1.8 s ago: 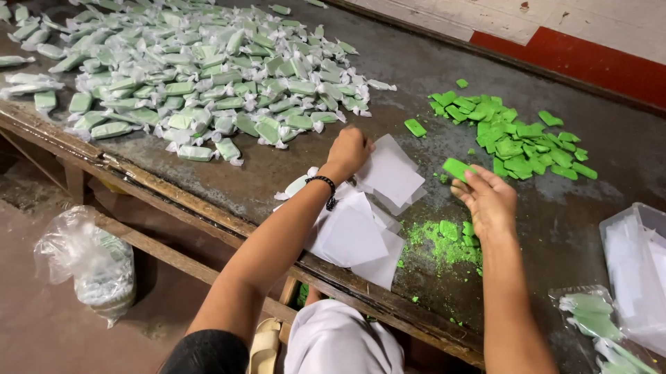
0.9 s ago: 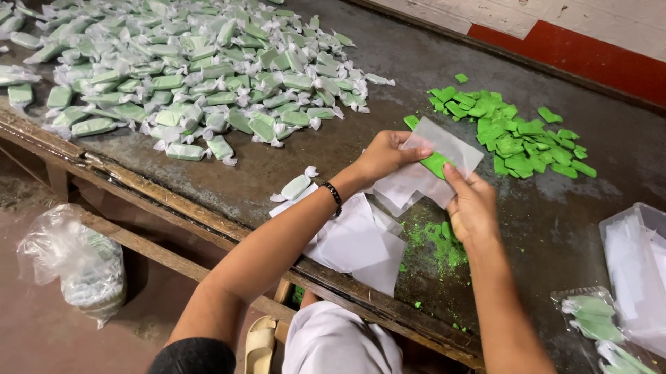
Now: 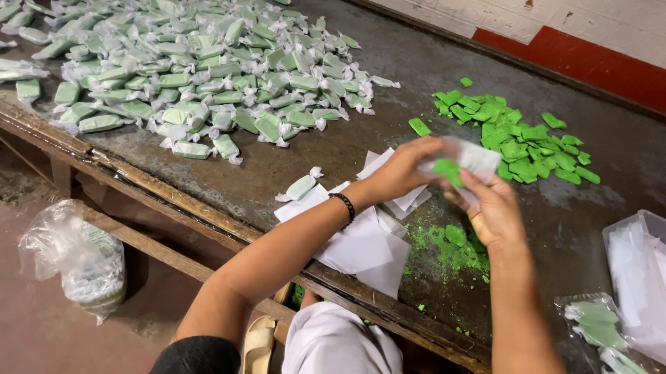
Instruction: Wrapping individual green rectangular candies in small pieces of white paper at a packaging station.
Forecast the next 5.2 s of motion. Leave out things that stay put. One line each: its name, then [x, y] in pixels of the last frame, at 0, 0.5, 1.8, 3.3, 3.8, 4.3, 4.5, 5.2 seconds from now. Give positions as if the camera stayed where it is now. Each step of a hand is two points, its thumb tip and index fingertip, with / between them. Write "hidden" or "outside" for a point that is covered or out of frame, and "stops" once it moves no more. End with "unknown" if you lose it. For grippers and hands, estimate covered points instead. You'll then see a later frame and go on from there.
green rectangular candy: [448, 170] [450, 176] [461, 146] hidden hidden hidden hidden hidden
white wrapping paper: [463, 163] [450, 167] [461, 146] hidden hidden hidden hidden hidden
green rectangular candy: [419, 127] [419, 127] [419, 127] [419, 127] [418, 139] [417, 149] [416, 154] [456, 165]
white wrapping paper: hidden hidden hidden [441, 161] [519, 164] [494, 169] [484, 166] [451, 165]
left hand: [450, 183]/[458, 151] [450, 167]/[436, 134] [445, 151]/[442, 164] [431, 136]/[437, 136] [427, 142]/[437, 112] [401, 151]/[411, 145] [405, 155]/[414, 150] [448, 160]/[438, 136]
right hand: [466, 175]/[466, 168] [459, 179]/[482, 153] [475, 176]/[480, 177] [482, 160]/[476, 158] [536, 168]/[553, 162] [505, 162]/[507, 161] [493, 160]/[497, 158] [459, 167]/[461, 156]

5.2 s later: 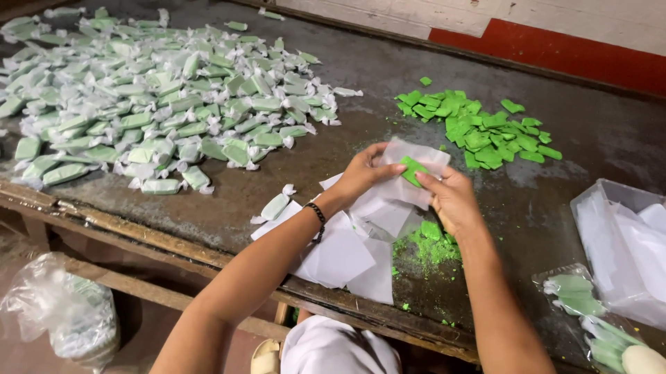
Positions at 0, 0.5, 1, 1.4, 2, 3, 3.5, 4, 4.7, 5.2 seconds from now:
green rectangular candy: [414, 171] [407, 172] [408, 176] [411, 173] [411, 179] [420, 185] [426, 168] [427, 173] [258, 38] hidden
white wrapping paper: [411, 171] [406, 172] [411, 173] [413, 171] [416, 167] [413, 178] [421, 169] [427, 173] [257, 38] hidden
left hand: [406, 168]/[395, 144] [403, 170]/[401, 147] [409, 173]/[408, 153] [409, 169]/[408, 150] [412, 179]/[406, 172] [416, 177]/[413, 170] [412, 175]/[416, 154] [409, 169]/[407, 180] [360, 191]/[341, 167] [358, 190]/[345, 169]
right hand: [418, 172]/[420, 161] [414, 169]/[418, 180] [416, 174]/[419, 174] [421, 173]/[425, 174] [420, 177]/[421, 175] [427, 178]/[427, 174] [447, 164]/[444, 160] [454, 160]/[451, 169] [435, 205]/[439, 198] [476, 237]/[483, 216]

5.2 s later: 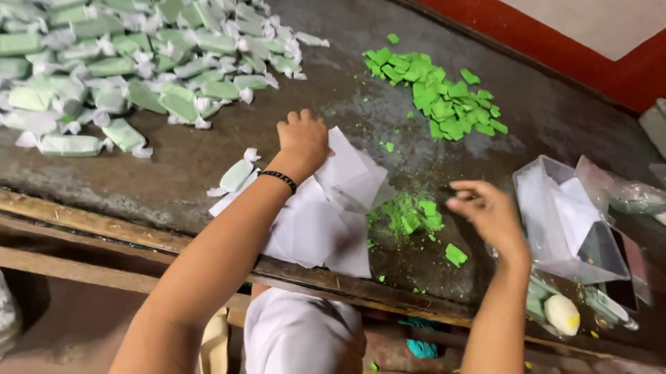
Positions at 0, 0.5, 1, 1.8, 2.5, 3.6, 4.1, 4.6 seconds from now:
broken green candy pieces: [456, 255] [444, 245] [456, 252] [407, 215] hidden hidden hidden hidden
left hand: [329, 152]/[315, 127] [360, 142]/[357, 122] [370, 151]/[367, 133] [379, 154]/[381, 145] [371, 131]/[387, 136] [412, 181]/[405, 181] unknown
right hand: [449, 205]/[455, 185] [438, 247]/[431, 238] [446, 259]/[445, 248] [398, 226]/[405, 206] unknown

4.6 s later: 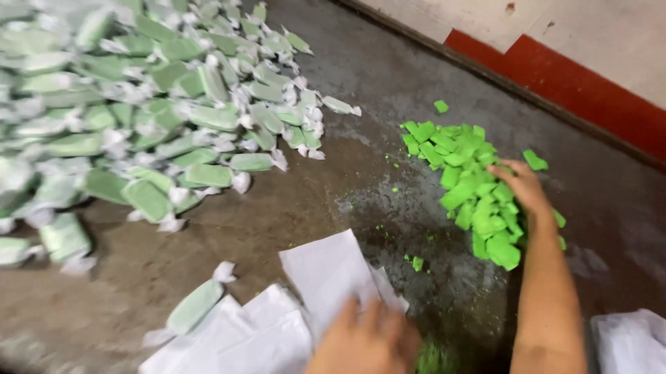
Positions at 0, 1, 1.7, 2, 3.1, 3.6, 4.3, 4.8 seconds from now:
pile of unwrapped green candies: [473, 189] [489, 323] stops
green rectangular candy: hidden [453, 358] [458, 326] [438, 326] [442, 352] [436, 372] [446, 347] hidden
white wrapping paper: hidden [346, 275] [351, 224] [432, 297] [441, 329] [429, 345] [440, 333] hidden
left hand: [416, 330]/[402, 327] [315, 237]/[313, 228] [334, 225]/[338, 218] [410, 317]/[418, 291] outside outside/[441, 356] [432, 359]/[425, 368] [352, 230]/[314, 160]
right hand: [490, 168]/[498, 161] [459, 338]/[437, 337] [475, 338]/[481, 326] [452, 338]/[459, 333] [442, 349]/[441, 338] [450, 355]/[450, 343] [480, 333]/[476, 339] [450, 367]/[443, 370]

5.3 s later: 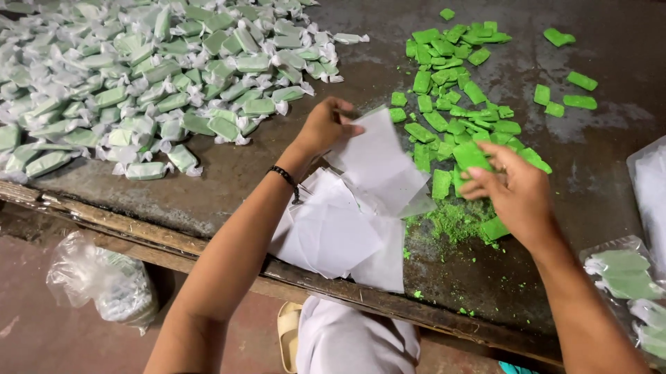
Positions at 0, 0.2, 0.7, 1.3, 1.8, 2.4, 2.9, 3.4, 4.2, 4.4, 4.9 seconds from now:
green rectangular candy: [471, 158] [461, 160] [451, 158] [445, 139] [452, 151] [452, 160] [453, 149] [461, 153] [447, 177] [452, 169] [469, 159]
white wrapping paper: [376, 156] [398, 148] [450, 149] [444, 136] [442, 149] [440, 156] [441, 148] [457, 151] [449, 169] [451, 168] [468, 158]
left hand: [362, 131]/[350, 111] [378, 119]/[373, 129] [441, 146]/[433, 134] [437, 138]/[432, 132] [436, 147]/[435, 147] [439, 156]/[440, 161] [437, 145]/[439, 147] [403, 120]/[406, 93] [454, 166]/[457, 155] [446, 176]/[453, 160] [446, 172]/[452, 151]
right hand: [474, 172]/[475, 144] [463, 177]/[471, 170] [469, 163]/[467, 158] [489, 145]/[506, 143] [451, 169]/[452, 173] [446, 170]/[457, 185] [506, 156]/[488, 149] [475, 163]/[470, 156] [463, 172]/[466, 166] [468, 171]/[474, 160] [500, 151]/[500, 148]

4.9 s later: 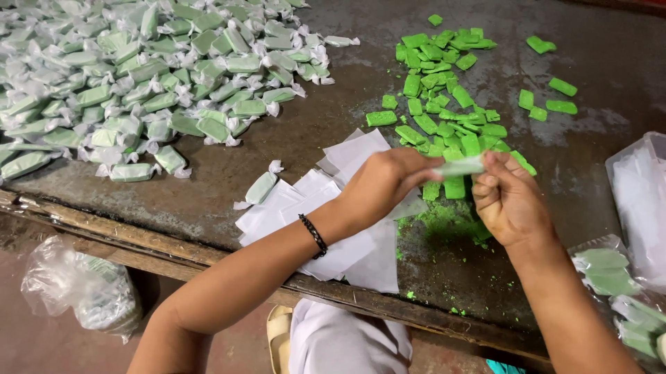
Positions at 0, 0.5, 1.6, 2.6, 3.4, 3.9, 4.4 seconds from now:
green rectangular candy: [460, 167] [456, 150] hidden hidden hidden hidden hidden
white wrapping paper: [460, 167] [456, 150] hidden hidden hidden hidden hidden
green rectangular candy: hidden hidden [445, 151] [429, 155] [435, 168] [444, 160] [452, 156]
white wrapping paper: hidden hidden [392, 126] [433, 148] [442, 158] [444, 160] [452, 156]
left hand: [438, 181]/[444, 159] [412, 173]/[417, 193] [371, 104]/[356, 114] [424, 147]/[420, 129] [434, 158]/[419, 154] [434, 173]/[441, 153] [428, 158]/[424, 173]
right hand: [489, 159]/[489, 156] [475, 156]/[471, 165] [461, 164]/[461, 156] [444, 153]/[450, 152] [440, 169]/[463, 124] [468, 165]/[467, 154] [484, 149]/[491, 152]

